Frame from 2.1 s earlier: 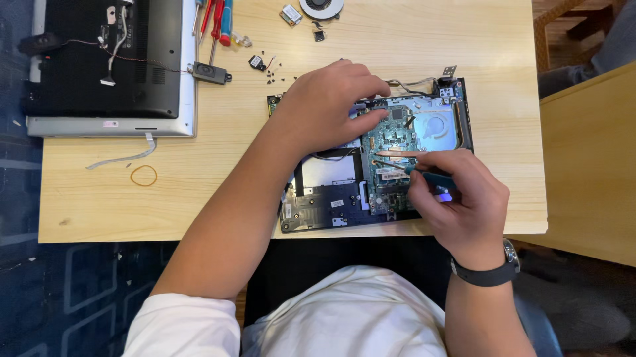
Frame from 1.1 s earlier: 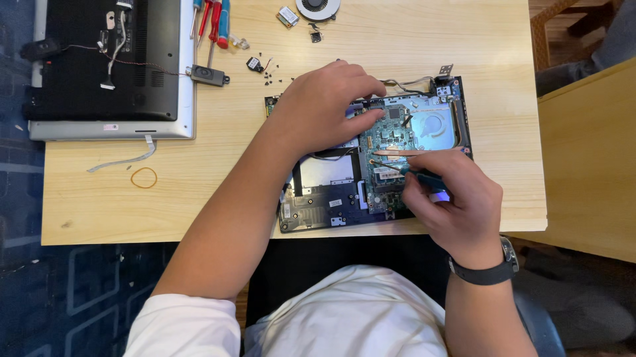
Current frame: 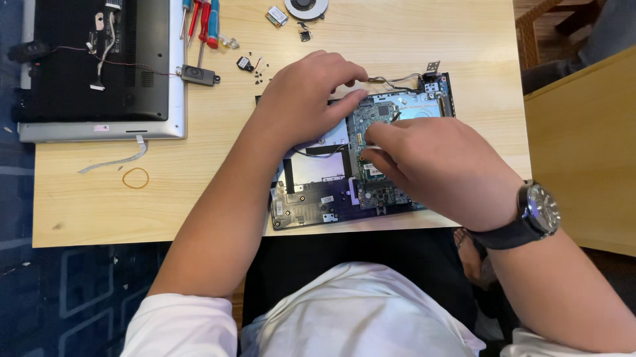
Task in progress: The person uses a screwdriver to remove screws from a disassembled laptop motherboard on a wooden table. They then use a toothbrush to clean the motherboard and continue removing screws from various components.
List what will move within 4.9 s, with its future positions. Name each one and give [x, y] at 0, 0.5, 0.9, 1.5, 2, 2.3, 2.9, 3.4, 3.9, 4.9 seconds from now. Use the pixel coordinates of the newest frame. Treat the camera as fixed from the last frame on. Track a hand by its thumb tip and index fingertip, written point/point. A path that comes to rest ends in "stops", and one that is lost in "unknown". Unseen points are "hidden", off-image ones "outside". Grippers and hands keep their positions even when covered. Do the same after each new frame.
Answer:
teal-handled screwdriver: [372, 148] [367, 152] [376, 148] [372, 147] [382, 152] [383, 151] [441, 176] [493, 197] [481, 178] [451, 180]
left hand: [363, 93]/[361, 83] [361, 90]/[361, 83] [363, 95]/[363, 87] [313, 31]/[320, 31] [239, 4]/[238, 31] [257, 8]/[254, 31] [239, 18]/[224, 52] [286, 78]/[284, 73] [380, 91]/[373, 95] [415, 152]/[422, 141]
right hand: [372, 155]/[397, 154] [372, 155]/[393, 163] [371, 155]/[383, 153] [362, 146]/[389, 153] [380, 158]/[371, 150] [368, 155]/[394, 155] [385, 157]/[386, 168] [471, 183]/[483, 185] [462, 164]/[475, 170] [437, 179]/[449, 185]

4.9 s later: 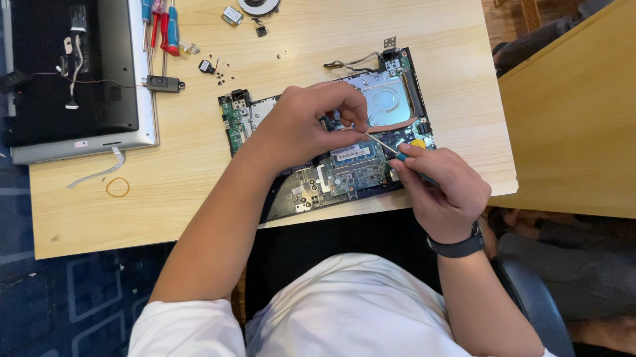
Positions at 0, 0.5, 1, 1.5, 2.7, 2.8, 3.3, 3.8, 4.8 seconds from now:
teal-handled screwdriver: [405, 159] [409, 160] [441, 182] [439, 186] [436, 182] [432, 182] [427, 181] [421, 186] [418, 186]
left hand: [366, 134]/[365, 122] [367, 138]/[367, 117] [365, 181]/[382, 114] [362, 181]/[372, 129] [372, 180]/[355, 141] stops
right hand: [394, 159]/[403, 164] [394, 159]/[406, 162] [423, 191]/[427, 179] [423, 196]/[423, 183] [419, 186]/[421, 176] [416, 185]/[419, 176] [411, 184]/[410, 176] [416, 190]/[414, 193] [414, 192]/[412, 191]

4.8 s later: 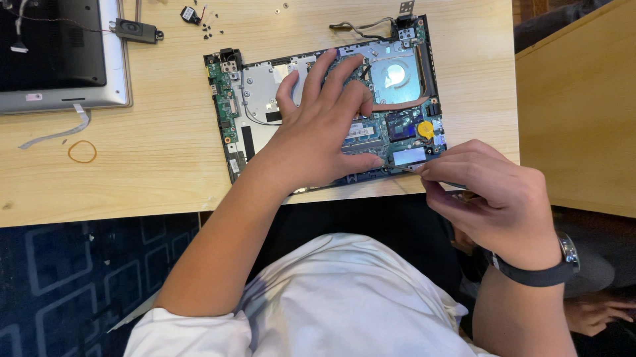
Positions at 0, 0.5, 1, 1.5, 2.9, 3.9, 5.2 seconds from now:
teal-handled screwdriver: [429, 176] [427, 173] [416, 165] [422, 172] [400, 168] hidden [398, 153]
right hand: [423, 182]/[422, 180] [418, 177]/[416, 165] [414, 174]/[402, 165] [420, 180]/[417, 178] [406, 173]/[424, 175] [390, 163]/[401, 168] [396, 153]/[423, 165]

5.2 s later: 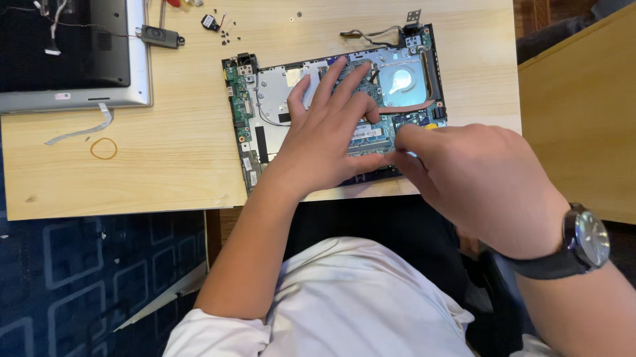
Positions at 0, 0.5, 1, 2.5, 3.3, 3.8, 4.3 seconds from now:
teal-handled screwdriver: [405, 154] [416, 163] [424, 165] [480, 128] [481, 127] [494, 121] [568, 173]
left hand: [391, 159]/[367, 128] [389, 164]/[369, 130] [192, 114]/[182, 113] [185, 69]/[175, 46] [166, 55]/[145, 34] outside outside
right hand: [403, 154]/[429, 165] [419, 171]/[420, 167] [416, 168]/[431, 173] [478, 122]/[482, 121] [483, 125]/[487, 123] [501, 131]/[503, 120] [539, 154]/[546, 137]

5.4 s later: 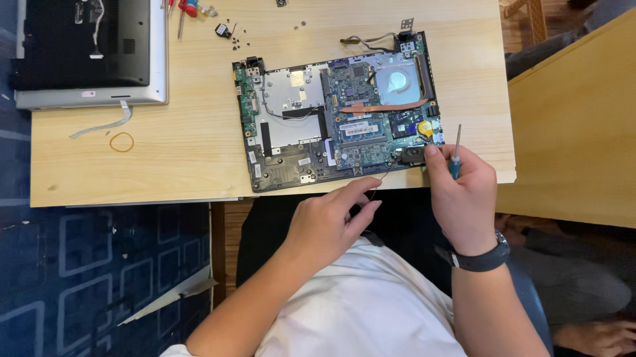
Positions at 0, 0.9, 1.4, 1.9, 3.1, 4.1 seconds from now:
teal-handled screwdriver: [455, 163] [460, 164] [459, 161] [457, 159] [445, 159] [415, 156]
left hand: [372, 204]/[377, 185] [366, 200]/[374, 175] [366, 169]/[371, 159] [368, 171]/[371, 153] stops
right hand: [437, 146]/[429, 165] [434, 150]/[423, 164] [441, 148]/[433, 166] [434, 147]/[427, 166] [432, 162]/[426, 139] [426, 173]/[418, 146]

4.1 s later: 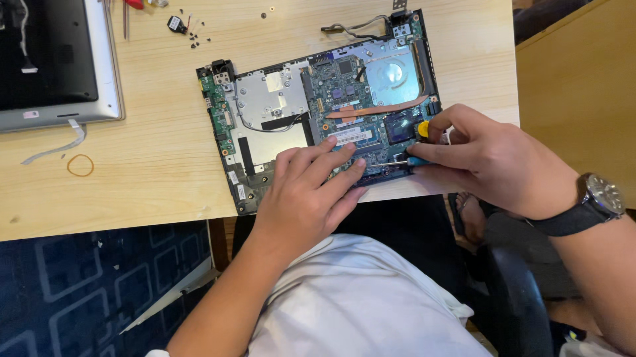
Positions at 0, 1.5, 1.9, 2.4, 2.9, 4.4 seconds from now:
teal-handled screwdriver: [412, 162] [201, 146] [207, 141] [198, 139] [201, 144] [160, 190]
open laptop chassis with motherboard: [322, 115] [309, 113] [309, 110] [313, 109] [312, 111] [312, 117]
black laptop speaker with wire: [413, 155] [398, 161] [393, 160] [398, 156] stops
left hand: [364, 189]/[362, 167] [208, 147]/[206, 135] [214, 148]/[215, 156] [206, 145]/[193, 114] [209, 145]/[192, 114] [174, 188]/[182, 184]
right hand: [426, 181]/[415, 150] [419, 174]/[415, 149] [410, 173]/[407, 151] [421, 164]/[422, 152] [423, 164]/[423, 147] [442, 140]/[441, 133]

